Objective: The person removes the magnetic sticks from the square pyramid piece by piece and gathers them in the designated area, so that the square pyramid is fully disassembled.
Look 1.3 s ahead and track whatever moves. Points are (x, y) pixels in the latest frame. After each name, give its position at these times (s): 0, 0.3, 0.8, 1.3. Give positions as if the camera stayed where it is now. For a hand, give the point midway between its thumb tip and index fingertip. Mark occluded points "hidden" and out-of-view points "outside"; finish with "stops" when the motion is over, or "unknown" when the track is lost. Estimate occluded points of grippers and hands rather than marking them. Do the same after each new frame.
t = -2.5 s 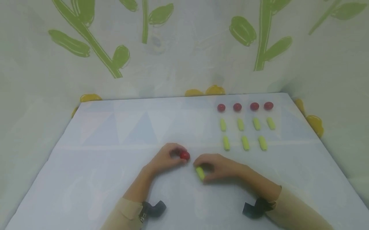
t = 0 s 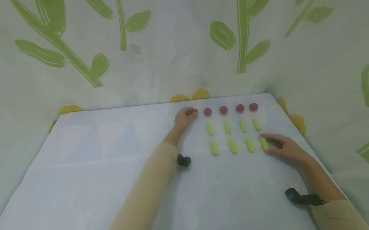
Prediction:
right hand: (262, 144) (262, 144) (262, 144) (269, 140)

